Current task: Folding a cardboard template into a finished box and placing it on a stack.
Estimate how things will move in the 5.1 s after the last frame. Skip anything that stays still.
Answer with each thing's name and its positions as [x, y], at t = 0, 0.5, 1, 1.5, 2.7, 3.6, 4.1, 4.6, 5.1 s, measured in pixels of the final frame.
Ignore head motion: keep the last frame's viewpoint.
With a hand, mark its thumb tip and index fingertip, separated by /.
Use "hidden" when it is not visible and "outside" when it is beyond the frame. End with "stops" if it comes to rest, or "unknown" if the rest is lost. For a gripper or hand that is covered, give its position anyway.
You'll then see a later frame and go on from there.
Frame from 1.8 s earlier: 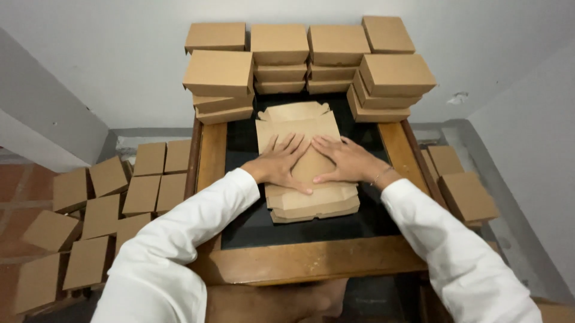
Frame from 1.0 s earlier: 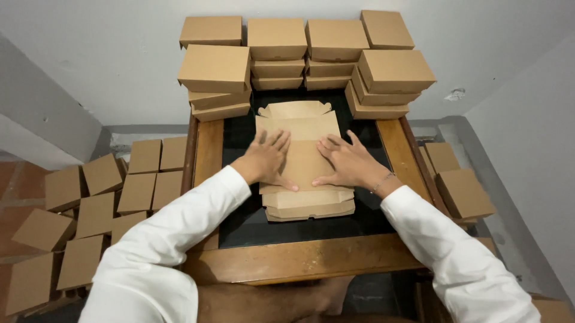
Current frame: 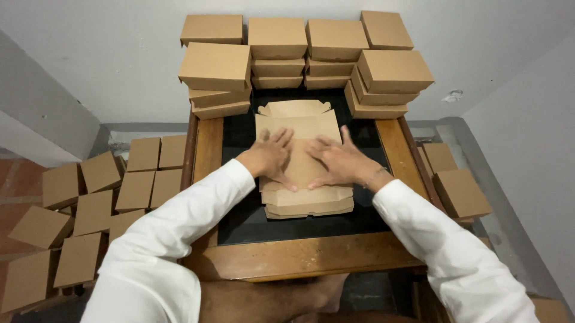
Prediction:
brown cardboard box template: [304, 162] [304, 160] [305, 161] [306, 161] [313, 161] [314, 126] [317, 120] [311, 114] [301, 154]
left hand: [298, 191]/[292, 143] [297, 183]/[289, 158] [300, 187]/[297, 145] [298, 184]/[285, 140] [309, 174]/[308, 136] [287, 110]/[292, 108] [284, 104]/[290, 104] [258, 85]/[273, 100] [285, 108]/[280, 96]
right hand: [306, 191]/[306, 149] [304, 186]/[307, 143] [305, 189]/[306, 143] [316, 183]/[324, 141] [319, 183]/[331, 147] [340, 130]/[334, 130] [321, 147]/[322, 142] [349, 114]/[351, 116] [335, 119]/[338, 117]

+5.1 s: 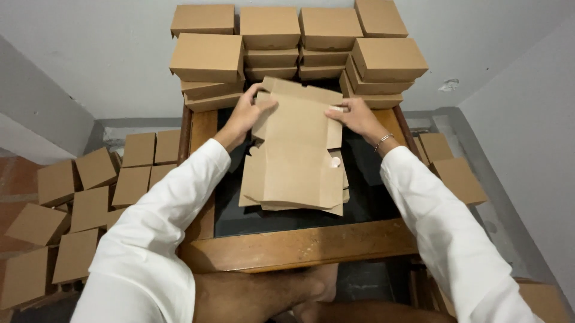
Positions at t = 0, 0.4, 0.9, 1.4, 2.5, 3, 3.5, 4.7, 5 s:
brown cardboard box template: [296, 148] [295, 160] [295, 160] [298, 163] [299, 167] [297, 168] [296, 166] [294, 167] [292, 168]
left hand: [278, 101]/[273, 89] [269, 125]/[273, 113] [270, 124]/[274, 113] [266, 124]/[273, 120] [288, 143]/[288, 130] [279, 141]/[278, 130] [275, 142]/[269, 131] [278, 135]/[276, 127] [282, 131]/[279, 128]
right hand: [329, 112]/[332, 110] [318, 134]/[325, 118] [319, 136]/[327, 116] [322, 120]/[318, 116] [303, 140]/[293, 130] [308, 138]/[305, 130] [309, 139]/[314, 129] [321, 144]/[325, 140] [320, 147]/[321, 139]

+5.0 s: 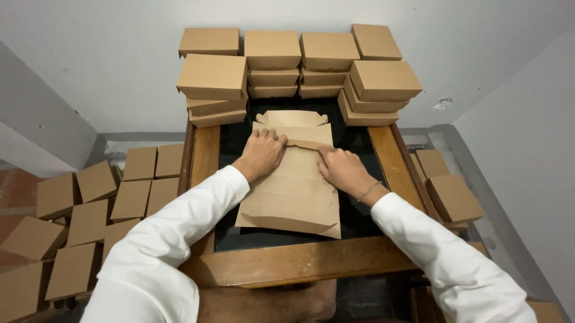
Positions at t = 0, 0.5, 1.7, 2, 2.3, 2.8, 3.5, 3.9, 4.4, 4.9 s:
brown cardboard box template: [293, 182] [293, 178] [344, 136] [342, 158] [339, 159] stops
left hand: [283, 146]/[281, 143] [275, 130]/[279, 123] [292, 151]/[291, 152] [285, 169]/[276, 162] [280, 171]/[282, 160] [275, 185]/[279, 170] [282, 189]/[280, 166] [280, 179]/[282, 164] [277, 178]/[280, 164] [279, 175]/[282, 162]
right hand: [320, 162]/[321, 154] [327, 179]/[337, 176] [377, 84]/[376, 78] [302, 162]/[303, 155] [293, 175]/[291, 165] [294, 177]/[293, 177] [291, 192]/[293, 192] [290, 189]/[289, 187] [286, 190]/[287, 187] [283, 193]/[278, 185]

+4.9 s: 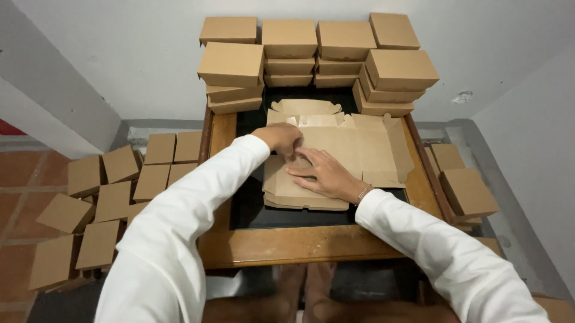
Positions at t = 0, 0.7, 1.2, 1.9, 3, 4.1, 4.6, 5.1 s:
brown cardboard box template: [346, 149] [348, 147] [347, 148] [344, 148] [350, 123] [320, 147] [321, 143] [324, 144]
left hand: [290, 163]/[294, 152] [293, 157]/[297, 148] [289, 162]/[292, 149] [289, 166]/[293, 150] [273, 142]/[274, 118] [301, 164]/[298, 159] [294, 168]/[297, 167] [291, 166]/[284, 152]
right hand: [294, 180]/[289, 173] [293, 179]/[293, 171] [295, 177]/[297, 174] [305, 188]/[302, 178] [347, 125]/[345, 122] [305, 180]/[303, 178] [316, 171]/[306, 166] [311, 179]/[300, 172]

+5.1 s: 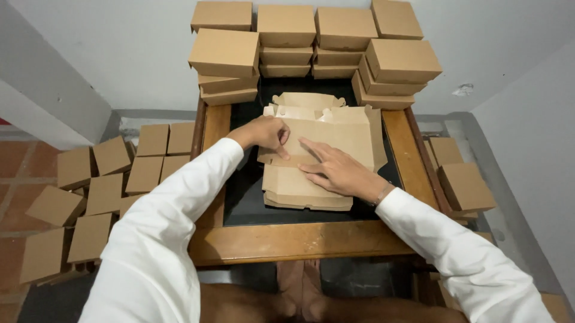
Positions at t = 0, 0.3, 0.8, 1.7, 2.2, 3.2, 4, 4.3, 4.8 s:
brown cardboard box template: [323, 139] [322, 140] [322, 140] [324, 140] [321, 140] [302, 147] stops
left hand: [288, 161]/[282, 146] [286, 156]/[284, 144] [300, 168]/[289, 146] [311, 173]/[305, 131] [309, 167]/[302, 161] [300, 171]/[296, 170] [296, 170]/[296, 163] [295, 181]/[297, 165] [299, 180]/[297, 163]
right hand: [309, 176]/[298, 168] [282, 176]/[272, 165] [316, 184]/[308, 159] [317, 186]/[315, 150] [320, 190]/[318, 165] [311, 173]/[313, 168] [298, 177]/[307, 162] [313, 176]/[316, 164] [298, 176]/[308, 163]

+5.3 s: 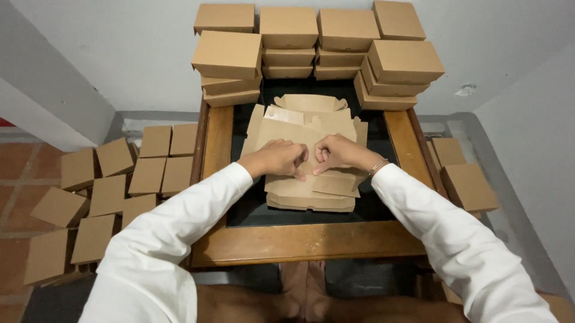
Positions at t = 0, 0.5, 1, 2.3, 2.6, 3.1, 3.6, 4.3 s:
brown cardboard box template: [305, 147] [305, 149] [297, 151] [284, 140] stops
left hand: [305, 181]/[302, 164] [312, 179]/[308, 160] [312, 175]/[300, 171] [303, 156]/[305, 150] [300, 159]/[304, 151] [301, 161]/[304, 149] [300, 165]/[303, 150] [299, 173]/[303, 147]
right hand: [317, 177]/[323, 165] [321, 167]/[326, 169] [317, 157]/[335, 167] [323, 163]/[317, 146] [322, 179]/[313, 165] [313, 184]/[307, 169] [316, 183]/[307, 173] [309, 181]/[301, 169]

